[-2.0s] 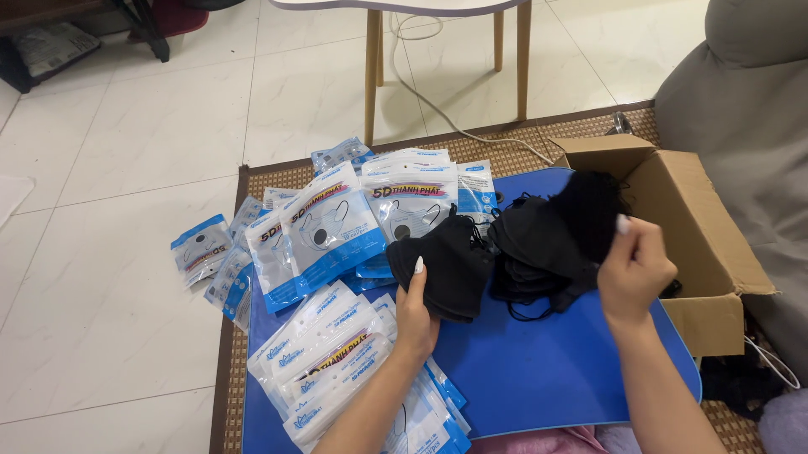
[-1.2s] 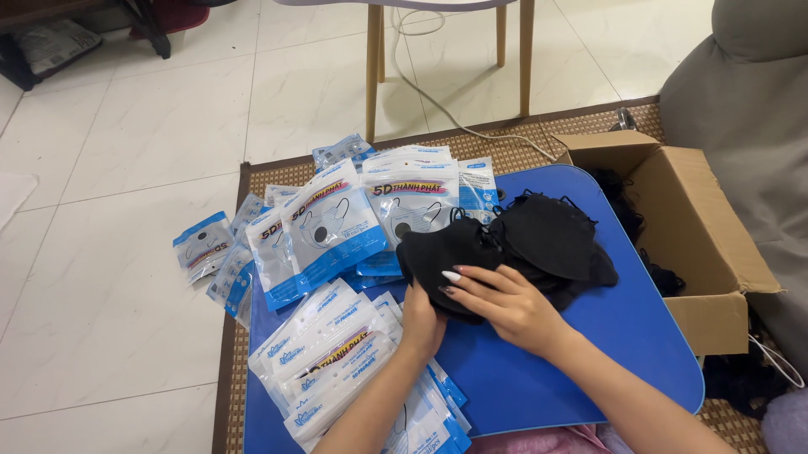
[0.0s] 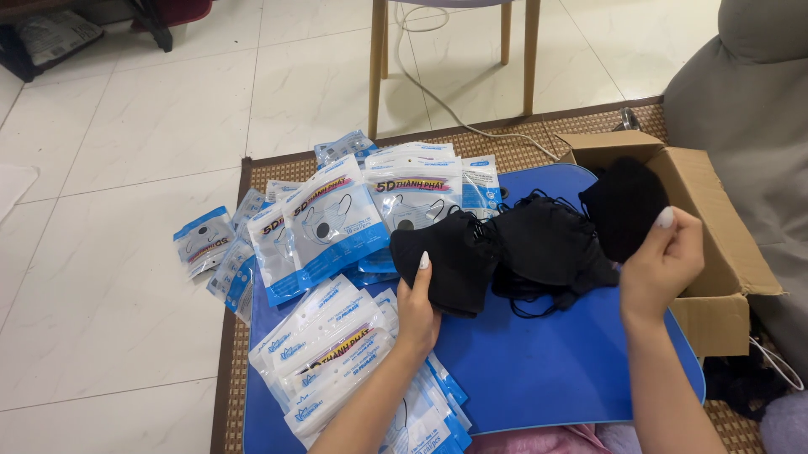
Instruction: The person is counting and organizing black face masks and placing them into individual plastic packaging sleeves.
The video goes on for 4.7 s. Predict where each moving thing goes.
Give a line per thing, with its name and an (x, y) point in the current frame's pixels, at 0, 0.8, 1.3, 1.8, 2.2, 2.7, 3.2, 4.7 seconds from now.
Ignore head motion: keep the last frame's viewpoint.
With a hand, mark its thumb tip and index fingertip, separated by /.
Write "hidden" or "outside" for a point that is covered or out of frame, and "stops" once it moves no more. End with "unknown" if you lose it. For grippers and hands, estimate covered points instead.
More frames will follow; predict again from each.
black face mask: (625, 206) (447, 253) hidden hidden hidden hidden hidden hidden
black face mask: (543, 240) (543, 240) (534, 231) (572, 207) (611, 190) (529, 216) (446, 260) hidden
black face mask: hidden hidden hidden (539, 239) (539, 239) (539, 239) (539, 239) (591, 204)
left hand: (425, 264)/(434, 252) (407, 274)/(440, 255) (420, 263)/(430, 250) (421, 263)/(432, 250) (421, 264)/(434, 252) (425, 265)/(437, 252) (434, 267)/(439, 250) (427, 263)/(435, 252)
right hand: (666, 212)/(653, 218) (454, 311)/(444, 271) (528, 274)/(529, 231) (615, 221)/(604, 225) (643, 212)/(633, 202) (535, 262)/(534, 244) (492, 287)/(488, 256) (595, 236)/(607, 191)

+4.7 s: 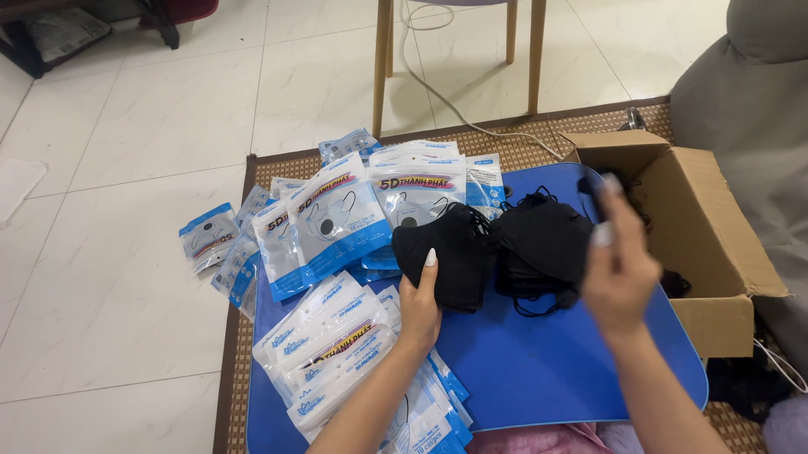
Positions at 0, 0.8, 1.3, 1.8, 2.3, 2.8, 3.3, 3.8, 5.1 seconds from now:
stack of black face masks: (444, 256) (442, 259) (452, 237) (479, 227) (461, 243) (483, 240) (488, 235) (494, 231) (507, 227)
blue and white plastic mask sleeve: (414, 406) (414, 406) (414, 406) (414, 406) (414, 406) (414, 406) (388, 408) (375, 387) (330, 240)
left hand: (431, 260)/(439, 249) (432, 256)/(435, 238) (430, 239)/(429, 221) (460, 244)/(420, 201) (462, 257)/(459, 237) (425, 259)/(405, 228) (364, 381)/(340, 354) (326, 353)/(323, 347) (309, 308)/(287, 287)
right hand: (601, 232)/(613, 187) (461, 270)/(474, 212) (469, 277)/(466, 278) (479, 267)/(482, 292) (468, 272)/(491, 220) (492, 256)/(489, 231) (499, 249)/(487, 235) (505, 246)/(493, 228) (517, 243)/(504, 226)

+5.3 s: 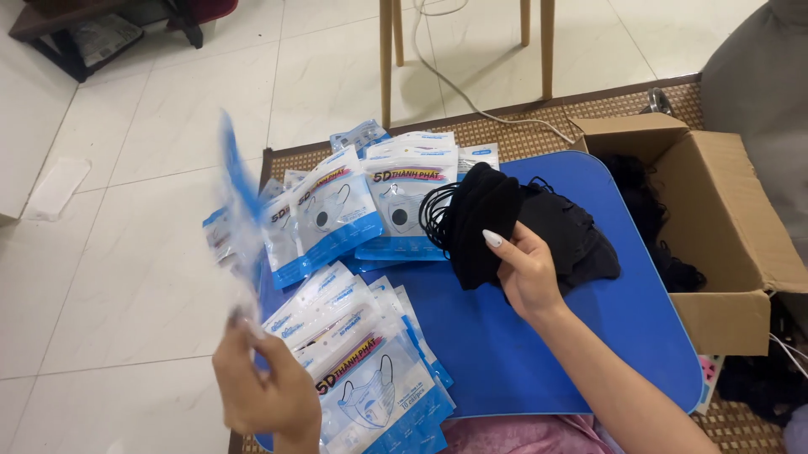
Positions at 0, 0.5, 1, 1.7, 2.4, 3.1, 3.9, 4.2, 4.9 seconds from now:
stack of black face masks: (480, 223) (478, 227) (441, 268) (402, 329) (439, 322) hidden hidden (414, 200) hidden
blue and white plastic mask sleeve: (242, 214) (323, 310) (322, 308) (337, 264) (346, 261) (379, 279) (400, 255) (395, 220) (361, 200)
left hand: (251, 330)/(239, 320) (362, 367)/(357, 344) (350, 369)/(347, 336) (352, 332)/(344, 302) (394, 310)/(397, 292) (456, 333)/(458, 313) (415, 285)/(431, 264) (371, 247)/(375, 209) (341, 201)/(312, 193)
right hand: (492, 238)/(480, 221) (489, 242)/(476, 222) (462, 278)/(444, 256) (430, 335)/(404, 307) (436, 319)/(418, 294) (432, 311)/(411, 287) (455, 281)/(438, 266) (457, 227)/(439, 205) (434, 207)/(444, 166)

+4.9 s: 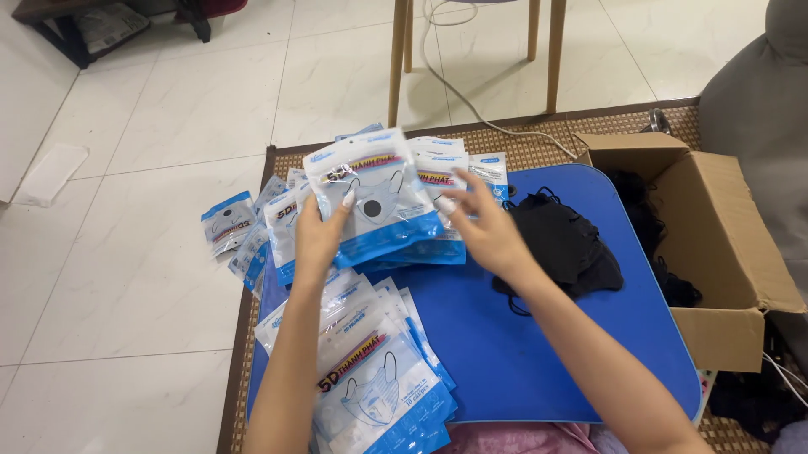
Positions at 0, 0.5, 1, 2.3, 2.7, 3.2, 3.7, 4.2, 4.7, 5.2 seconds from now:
bunch of black face masks: (555, 240) (543, 233) (542, 224) (537, 223) (642, 151) (428, 231) (432, 230) (439, 229) (447, 232) (447, 232)
left hand: (352, 197)/(322, 187) (362, 197)/(339, 167) (466, 246)/(484, 236) (453, 246)/(473, 242) (454, 248)/(470, 240) (452, 265)/(453, 237) (426, 247)/(434, 226) (434, 249)/(441, 238) (448, 254)/(455, 231) (418, 260)/(444, 247)
right hand: (447, 207)/(457, 168) (508, 261)/(531, 211) (544, 259)/(544, 214) (563, 245)/(545, 213) (643, 183)/(664, 175) (456, 281)/(440, 238) (484, 257)/(477, 234) (482, 258)/(469, 241) (491, 248)/(481, 222) (449, 281)/(455, 234)

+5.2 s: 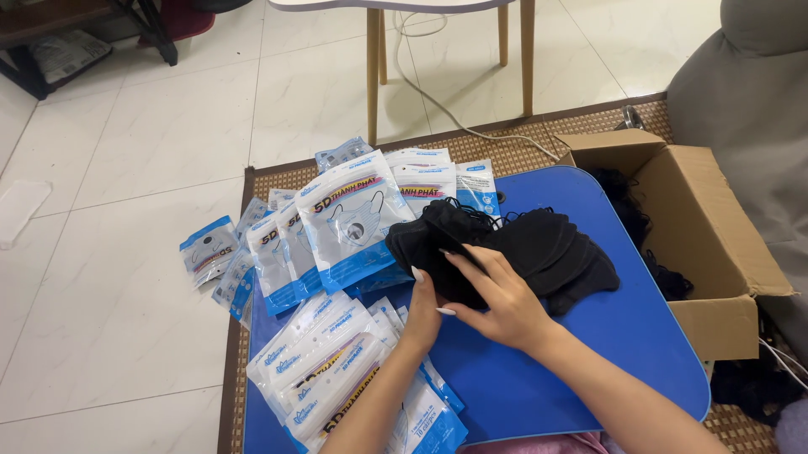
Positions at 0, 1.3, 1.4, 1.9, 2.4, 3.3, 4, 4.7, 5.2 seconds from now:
left hand: (410, 278)/(435, 262) (432, 277)/(447, 257) (438, 277)/(454, 259) (438, 270)/(466, 276) (436, 269)/(465, 271) (426, 268)/(456, 255) (427, 267)/(454, 254) (434, 269)/(448, 252) (440, 272)/(445, 252)
right hand: (445, 301)/(447, 253) (458, 287)/(460, 242) (464, 273)/(457, 246) (527, 240)/(545, 218) (454, 282)/(456, 246) (481, 261)/(465, 248) (491, 259)/(469, 258) (462, 287)/(462, 247) (478, 265)/(469, 239)

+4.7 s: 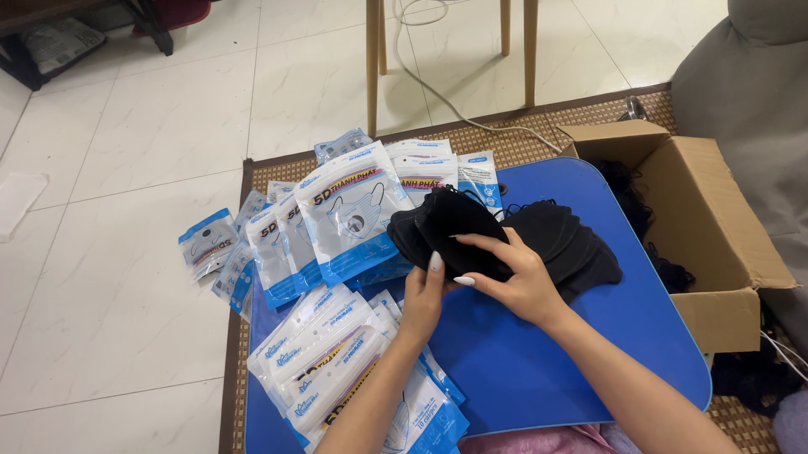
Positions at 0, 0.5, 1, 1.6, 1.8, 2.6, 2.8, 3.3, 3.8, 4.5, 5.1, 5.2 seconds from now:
left hand: (435, 260)/(450, 244) (441, 263)/(446, 244) (441, 267)/(450, 251) (442, 264)/(452, 248) (441, 263)/(455, 251) (432, 260)/(452, 249) (431, 258)/(446, 247) (427, 265)/(455, 262) (426, 263)/(463, 261) (437, 259)/(455, 254) (432, 261)/(455, 260) (425, 265)/(450, 263)
right hand: (464, 278)/(464, 238) (480, 256)/(471, 230) (600, 221)/(593, 192) (480, 253)/(457, 226) (485, 251)/(459, 232) (539, 225)/(550, 192) (550, 232)/(539, 214) (455, 278)/(457, 236) (465, 268)/(464, 231) (572, 215)/(602, 185) (455, 275)/(455, 237) (452, 281)/(454, 238)

